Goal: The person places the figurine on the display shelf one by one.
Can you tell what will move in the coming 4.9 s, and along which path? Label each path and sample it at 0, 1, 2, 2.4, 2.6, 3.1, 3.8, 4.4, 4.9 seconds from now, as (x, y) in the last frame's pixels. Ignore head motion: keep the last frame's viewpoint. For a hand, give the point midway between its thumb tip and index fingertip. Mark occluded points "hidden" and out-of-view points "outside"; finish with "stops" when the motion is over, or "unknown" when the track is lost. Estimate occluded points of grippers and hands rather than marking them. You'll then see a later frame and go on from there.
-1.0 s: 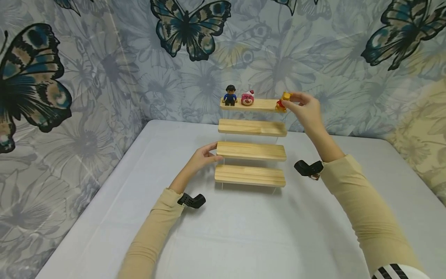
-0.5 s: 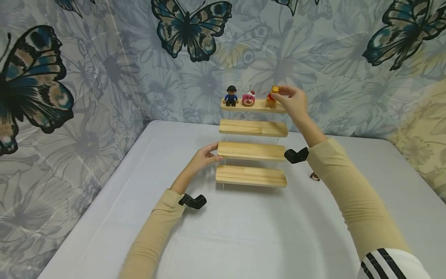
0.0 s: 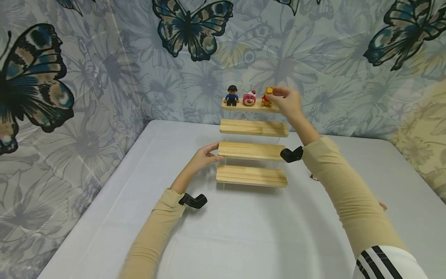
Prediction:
right hand: (279, 92) (280, 93) (295, 102) (302, 108) (310, 112) (337, 123) (374, 152) (386, 189) (392, 208)

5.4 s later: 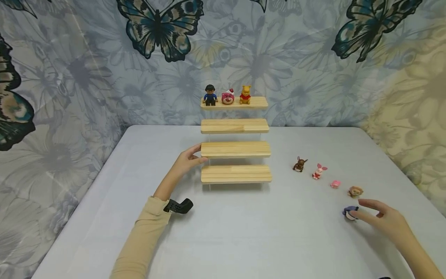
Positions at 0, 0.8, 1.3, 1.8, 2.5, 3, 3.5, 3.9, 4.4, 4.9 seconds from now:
blue-grey Eeyore figurine: (351, 213) (350, 213) (347, 211) (342, 195) (335, 170) (325, 156) (315, 152) (308, 146) (301, 145) (299, 137)

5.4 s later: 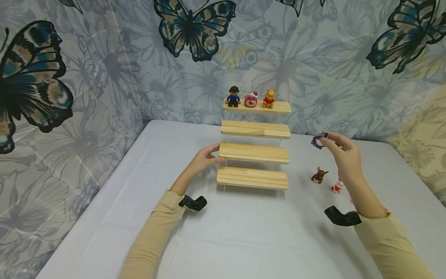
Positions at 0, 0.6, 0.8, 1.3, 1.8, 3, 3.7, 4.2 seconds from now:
blue-grey Eeyore figurine: (318, 141) (311, 132) (309, 128) (300, 119) (293, 110) (283, 102) stops
right hand: (332, 137) (323, 127) (320, 123) (310, 114) (302, 103) (294, 99) (293, 97) (295, 95)

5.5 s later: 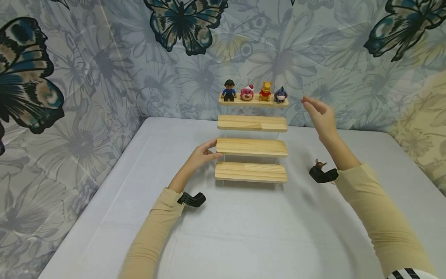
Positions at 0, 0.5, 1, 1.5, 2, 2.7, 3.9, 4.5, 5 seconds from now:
brown kangaroo figurine: (319, 166) (319, 166) (319, 166) (319, 166) (319, 166) (316, 167) (316, 167) (320, 158) (319, 147)
right hand: (314, 102) (318, 115) (318, 130) (322, 143) (320, 155) (324, 159) (327, 164) (331, 157) (332, 145)

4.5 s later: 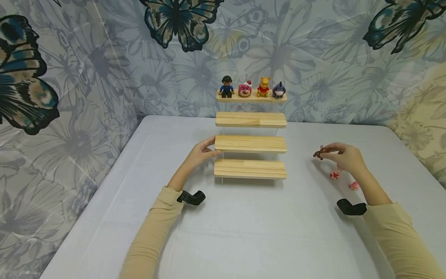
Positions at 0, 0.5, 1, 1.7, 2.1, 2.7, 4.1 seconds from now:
brown kangaroo figurine: (319, 153) (318, 142) (314, 138) (305, 133) (296, 128) (278, 126) (244, 116)
right hand: (331, 152) (332, 140) (327, 137) (318, 129) (314, 124) (294, 123) (253, 109)

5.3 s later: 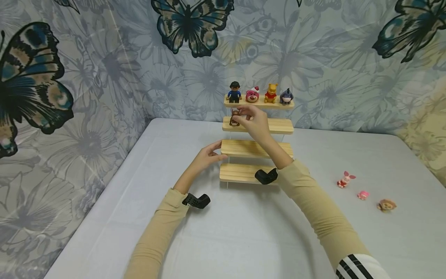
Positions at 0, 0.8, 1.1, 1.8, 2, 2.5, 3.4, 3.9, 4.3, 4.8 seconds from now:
right hand: (241, 112) (241, 112) (242, 113) (252, 115) (254, 118) (260, 122) (282, 130) (292, 132) (308, 132) (330, 134)

